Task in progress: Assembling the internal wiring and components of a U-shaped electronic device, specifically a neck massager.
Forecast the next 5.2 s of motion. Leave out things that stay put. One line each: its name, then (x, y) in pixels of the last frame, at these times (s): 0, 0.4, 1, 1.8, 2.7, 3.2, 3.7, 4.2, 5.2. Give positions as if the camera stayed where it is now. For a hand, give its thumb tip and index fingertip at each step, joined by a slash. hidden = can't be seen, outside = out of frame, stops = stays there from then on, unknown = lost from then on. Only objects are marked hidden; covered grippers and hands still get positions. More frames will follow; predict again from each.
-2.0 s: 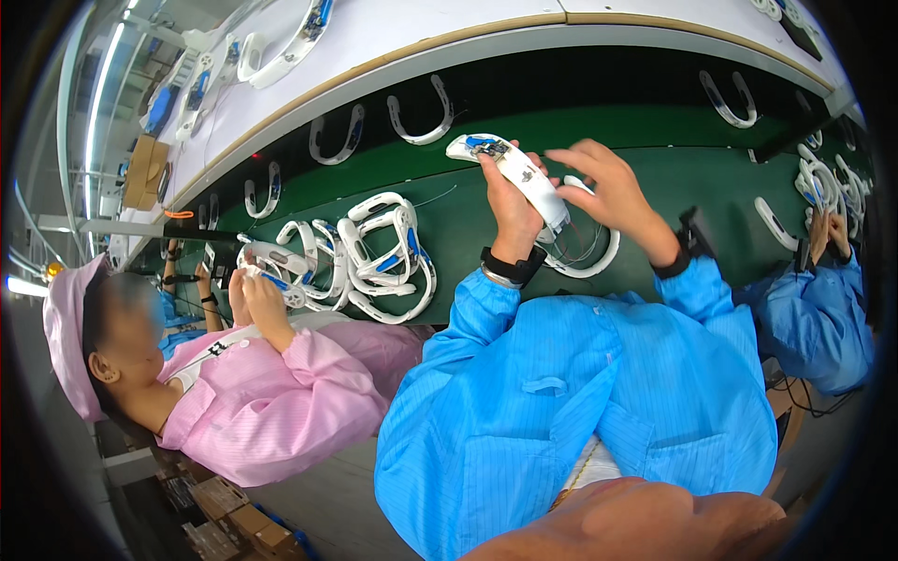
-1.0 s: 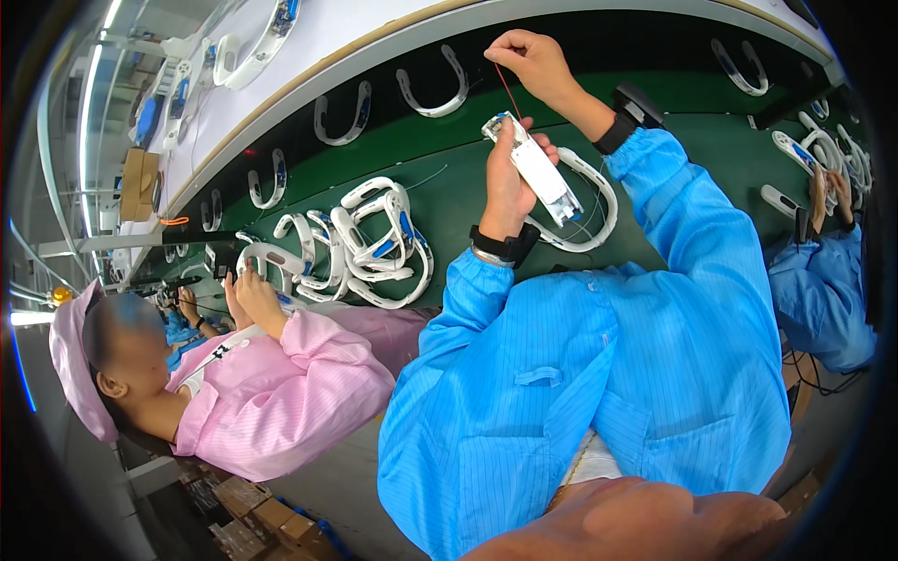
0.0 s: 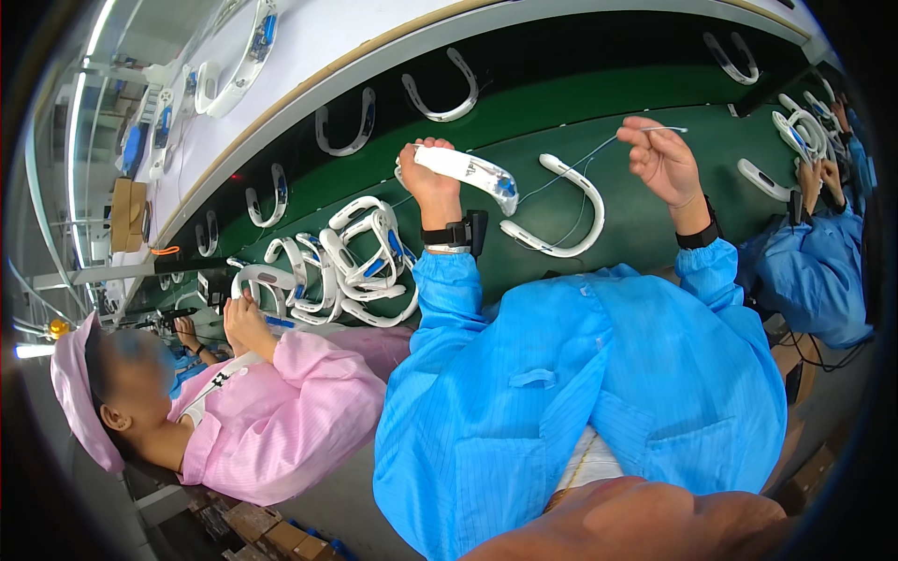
white U-shaped neck massager: (452, 165) (470, 164) (484, 165) (504, 175) (524, 208) (519, 180) (525, 173) (537, 166) (557, 139)
left hand: (409, 145)/(419, 147) (412, 152)/(441, 144) (433, 145)/(463, 139) (459, 152)/(486, 148) unknown
right hand: (653, 133)/(631, 128) (545, 192)/(539, 196) (517, 193)/(527, 193) (547, 215)/(540, 176) (560, 225)/(567, 229) (539, 213)/(548, 183) (568, 229)/(570, 179) (571, 217)/(579, 207) (584, 195)/(588, 195)

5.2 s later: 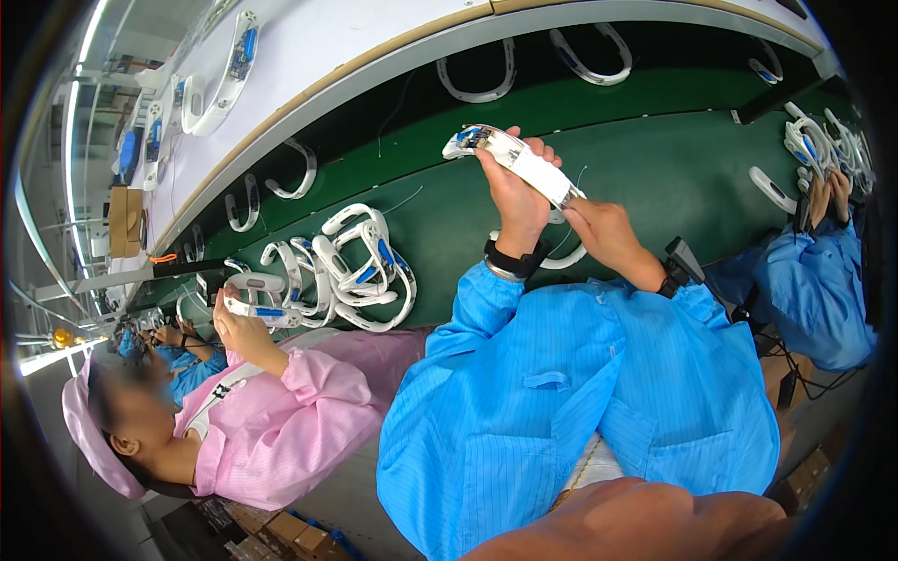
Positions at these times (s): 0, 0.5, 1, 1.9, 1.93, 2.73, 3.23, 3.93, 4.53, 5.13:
white U-shaped neck massager: (536, 170) (549, 159) (565, 138) hidden hidden (512, 95) stops
white U-shaped neck massager: (480, 97) (480, 97) (480, 97) hidden hidden (530, 85) (504, 134) (563, 185) (536, 174) (544, 183)
left hand: (473, 155)/(519, 136) (488, 150)/(537, 129) (524, 151)/(561, 132) (453, 127)/(443, 120) (452, 127)/(442, 120) (514, 78)/(519, 78) (525, 139)/(514, 120) (502, 140)/(533, 122) (566, 175)/(531, 129) (498, 144)/(528, 131)
right hand: (571, 216)/(576, 216) (581, 210)/(594, 172) (562, 163)/(553, 133) (579, 120)/(581, 107) (583, 122)/(585, 109) (581, 142)/(594, 132) (659, 138)/(640, 131) (609, 211)/(615, 218) (596, 199)/(598, 209) (594, 211)/(600, 218)

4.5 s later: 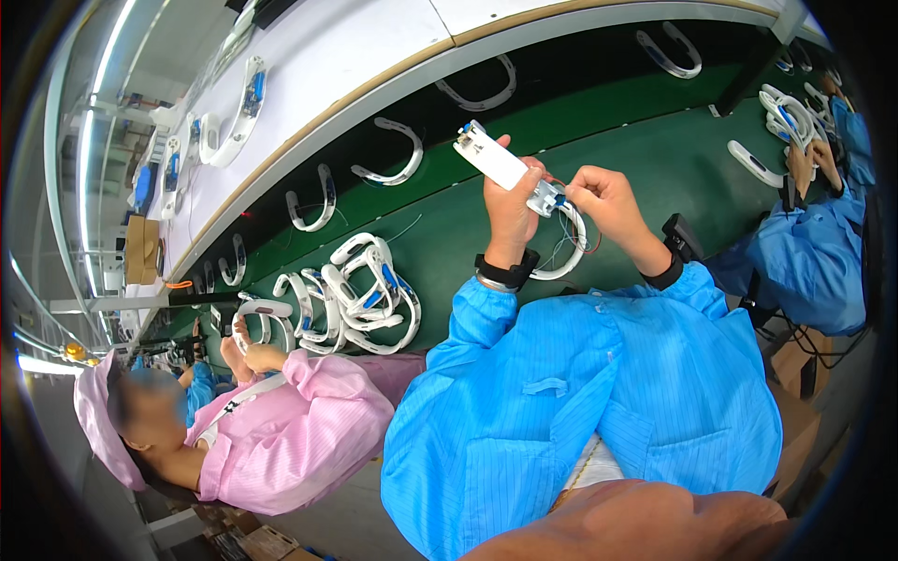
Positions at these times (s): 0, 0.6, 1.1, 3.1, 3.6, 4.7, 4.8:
white U-shaped neck massager: (500, 164) (512, 173) (514, 176) (524, 175) (545, 173) (483, 156) (481, 153)
left hand: (540, 175)/(507, 141) (479, 157)/(505, 144) (479, 158)/(505, 146) (517, 173)/(528, 152) (559, 183)/(565, 173) (444, 134)/(454, 131) (439, 130)/(450, 127)
right hand: (570, 193)/(573, 203) (569, 204)/(576, 210) (564, 200)/(569, 206) (566, 207)/(565, 167) (546, 155)/(563, 152) (568, 197)/(544, 209) (574, 207)/(558, 207)

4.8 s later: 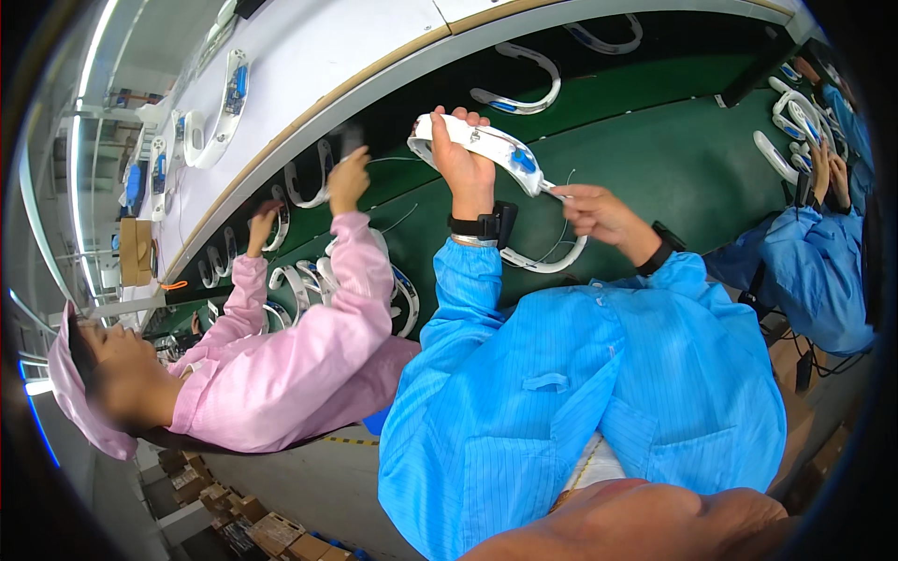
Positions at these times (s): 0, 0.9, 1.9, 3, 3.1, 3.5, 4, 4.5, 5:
left hand: (433, 118)/(444, 114) (422, 147)/(452, 127) (435, 153)/(460, 123) (442, 160)/(463, 124) (442, 159)/(463, 124) (459, 160)/(463, 128) (530, 165)/(472, 124) (517, 156)/(464, 126) (533, 156)/(479, 126)
right hand: (575, 196)/(559, 196) (541, 191)/(542, 190) (516, 187)/(520, 190) (520, 185)/(517, 176) (517, 182)/(515, 174) (527, 182)/(521, 154) (537, 176)/(534, 140) (544, 180)/(537, 150) (550, 176)/(545, 148)

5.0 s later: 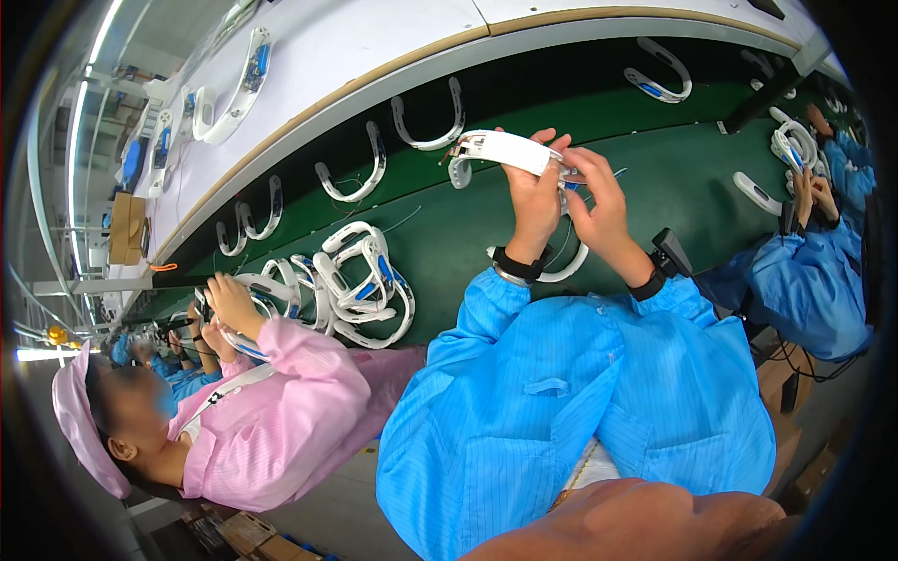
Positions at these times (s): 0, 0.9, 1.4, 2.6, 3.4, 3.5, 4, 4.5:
white U-shaped neck massager: (511, 150) (516, 150) (546, 143) (620, 117) (624, 110) stops
white U-shaped neck massager: (356, 195) (356, 195) (356, 195) (414, 167) (400, 170) (399, 176) (384, 184) (435, 192)
left hand: (556, 165)/(504, 130) (565, 172)/(512, 131) (584, 193)/(568, 156) (451, 167)/(439, 160) (404, 152)/(400, 139) (397, 154)/(391, 142) (392, 167)/(384, 158) (431, 170)/(435, 153)
right hand: (572, 186)/(572, 157) (577, 185)/(574, 153) (572, 149)/(566, 119) (629, 87)/(631, 86) (484, 193)/(471, 164) (479, 195)/(466, 163) (498, 171)/(489, 174) (526, 114)/(514, 113)

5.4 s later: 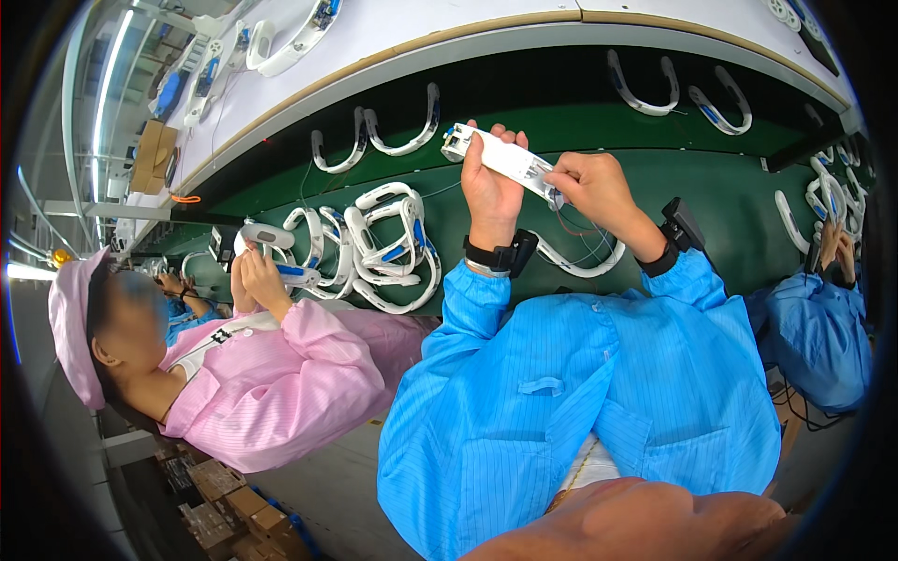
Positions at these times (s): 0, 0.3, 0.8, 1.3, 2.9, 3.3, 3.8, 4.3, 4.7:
white U-shaped neck massager: (505, 158) (508, 160) (516, 170) (523, 170) (534, 169) (533, 170) (521, 164) (530, 162) (534, 166)
left hand: (474, 139)/(478, 127) (475, 141)/(481, 131) (484, 146)/(491, 136) (502, 158)/(502, 145) (514, 156)/(516, 145) (523, 163)/(514, 143) (534, 168)/(522, 143) (558, 190)/(554, 166) (557, 197)/(554, 171)
right hand: (551, 182)/(559, 186) (551, 184)/(559, 188) (548, 185)/(556, 172) (577, 187)/(576, 176) (577, 184)/(577, 177) (579, 186)/(577, 175) (578, 180)/(574, 167) (537, 155)/(561, 165) (540, 169)/(557, 179)

